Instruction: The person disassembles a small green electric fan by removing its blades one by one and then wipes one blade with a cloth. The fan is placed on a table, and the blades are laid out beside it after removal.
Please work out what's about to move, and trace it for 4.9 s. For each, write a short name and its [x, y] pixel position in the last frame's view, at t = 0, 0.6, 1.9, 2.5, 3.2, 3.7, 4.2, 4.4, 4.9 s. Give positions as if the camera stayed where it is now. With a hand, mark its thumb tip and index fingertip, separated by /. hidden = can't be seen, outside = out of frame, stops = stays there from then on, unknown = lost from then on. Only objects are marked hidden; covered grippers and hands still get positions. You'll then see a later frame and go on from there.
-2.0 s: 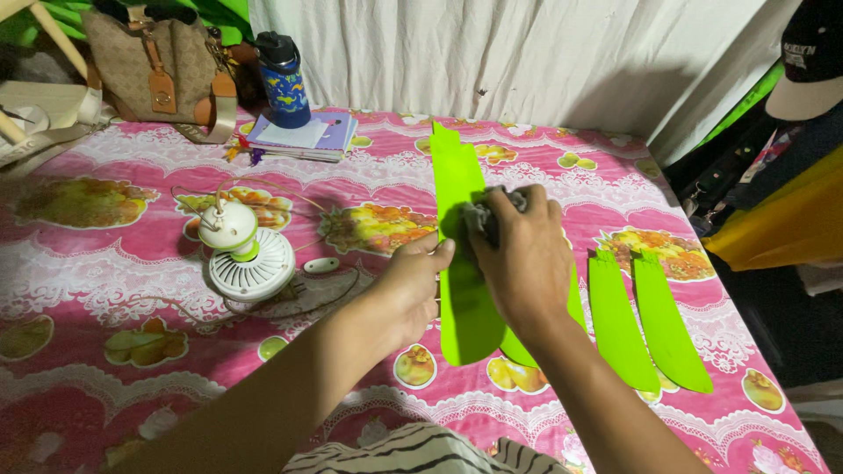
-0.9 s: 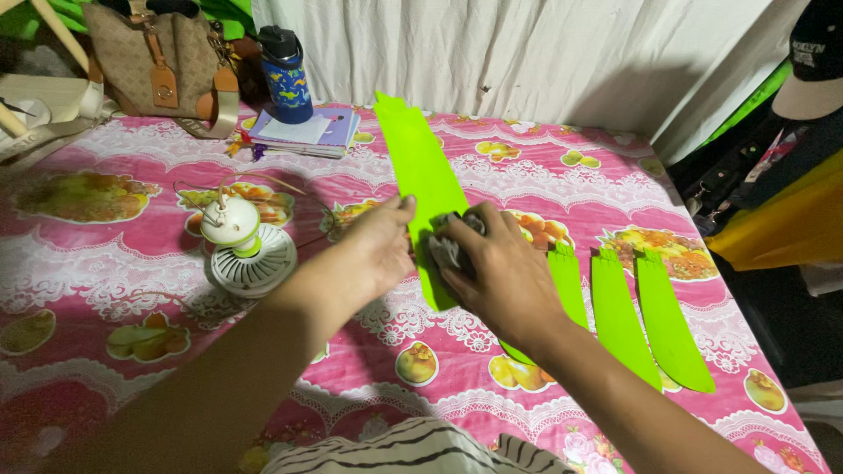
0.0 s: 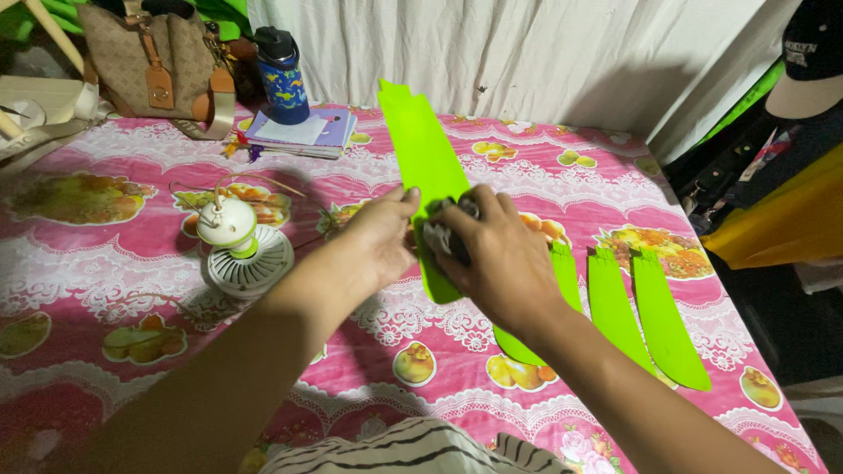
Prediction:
green plastic fan blade: [432, 188] [412, 207] [457, 263] [458, 274] [443, 279] [437, 282] [439, 265] [448, 272] [451, 275]
gray cloth: [444, 230] [457, 267] [486, 218] [527, 196] [482, 234] [475, 253] [476, 259] [472, 292] [493, 304]
left hand: [415, 184]/[435, 179] [392, 202]/[412, 197] [442, 258]/[453, 262] [444, 269]/[463, 272] [434, 266]/[450, 269] [430, 267]/[448, 268] [428, 252]/[445, 255] [450, 251]/[465, 261] [436, 235]/[440, 232]
right hand: [443, 258]/[445, 222] [452, 296]/[452, 256] [480, 240]/[486, 198] [513, 209]/[524, 171] [479, 260]/[482, 217] [474, 270]/[478, 230] [470, 276]/[477, 236] [458, 256]/[464, 249] [478, 258]/[464, 257]

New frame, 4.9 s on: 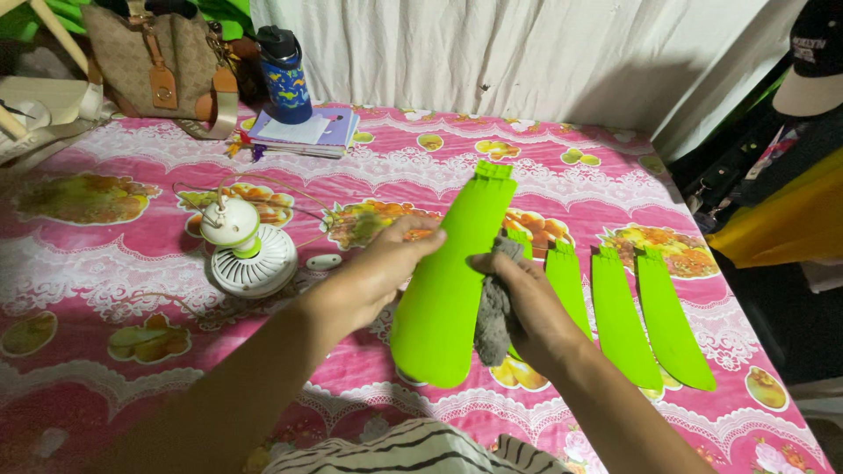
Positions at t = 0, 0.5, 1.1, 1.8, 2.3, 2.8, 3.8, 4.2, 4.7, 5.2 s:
green plastic fan blade: [452, 276] [429, 264] [452, 291] [447, 279] [466, 264] [463, 274] [474, 309] [477, 301] [481, 300] [462, 322]
gray cloth: [494, 305] [521, 251] [504, 216] [502, 234] [492, 230] [487, 241] [479, 219] [478, 206] [484, 210] [465, 221]
left hand: [437, 236]/[441, 233] [435, 217]/[438, 202] [448, 246]/[459, 187] [453, 257]/[471, 204] [460, 231]/[473, 190] [453, 245]/[469, 201] [449, 248]/[473, 208] [447, 238]/[479, 203] [453, 231]/[467, 199] [437, 254]/[459, 220]
right hand: [478, 260]/[465, 258] [516, 208]/[507, 222] [510, 203]/[531, 174] [509, 195]/[507, 201] [495, 205]/[498, 202] [499, 201]/[499, 200] [477, 228]/[498, 198] [480, 224]/[497, 182] [479, 211]/[496, 184] [454, 209]/[476, 188]

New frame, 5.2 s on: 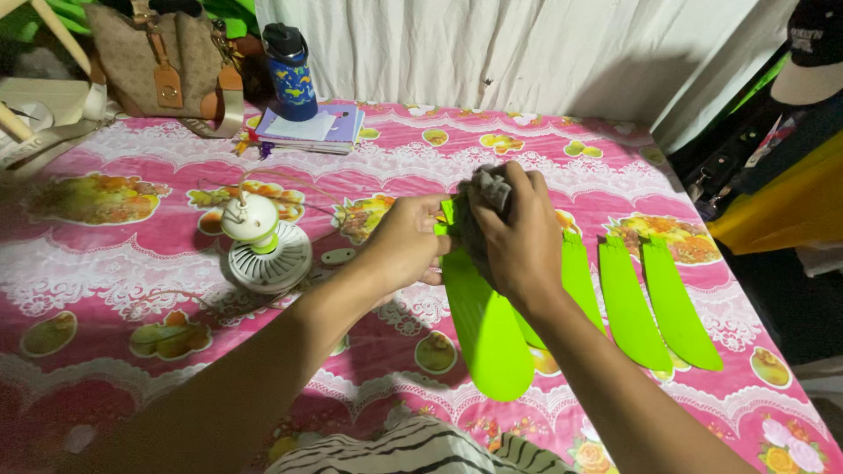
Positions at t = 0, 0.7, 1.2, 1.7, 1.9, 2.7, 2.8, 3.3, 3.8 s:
green plastic fan blade: [478, 307] [439, 309] [438, 289] [443, 308] [464, 317] [492, 313] [491, 312] [489, 310] [474, 310]
gray cloth: [481, 208] [456, 241] [484, 237] [516, 247] [482, 248] [497, 230] [504, 228] [491, 221] [483, 227]
left hand: [452, 242]/[472, 207] [419, 252]/[425, 206] [424, 248]/[438, 203] [436, 270]/[449, 224] [448, 261]/[474, 233] [470, 257]/[488, 230] [476, 258]/[493, 235] [462, 252]/[487, 230] [453, 244]/[482, 221]
right hand: [470, 196]/[490, 175] [457, 242]/[475, 205] [510, 203]/[499, 198] [525, 207]/[527, 209] [476, 214]/[481, 212] [499, 201]/[509, 201] [504, 196]/[515, 197] [491, 194]/[509, 194] [481, 197]/[496, 203]

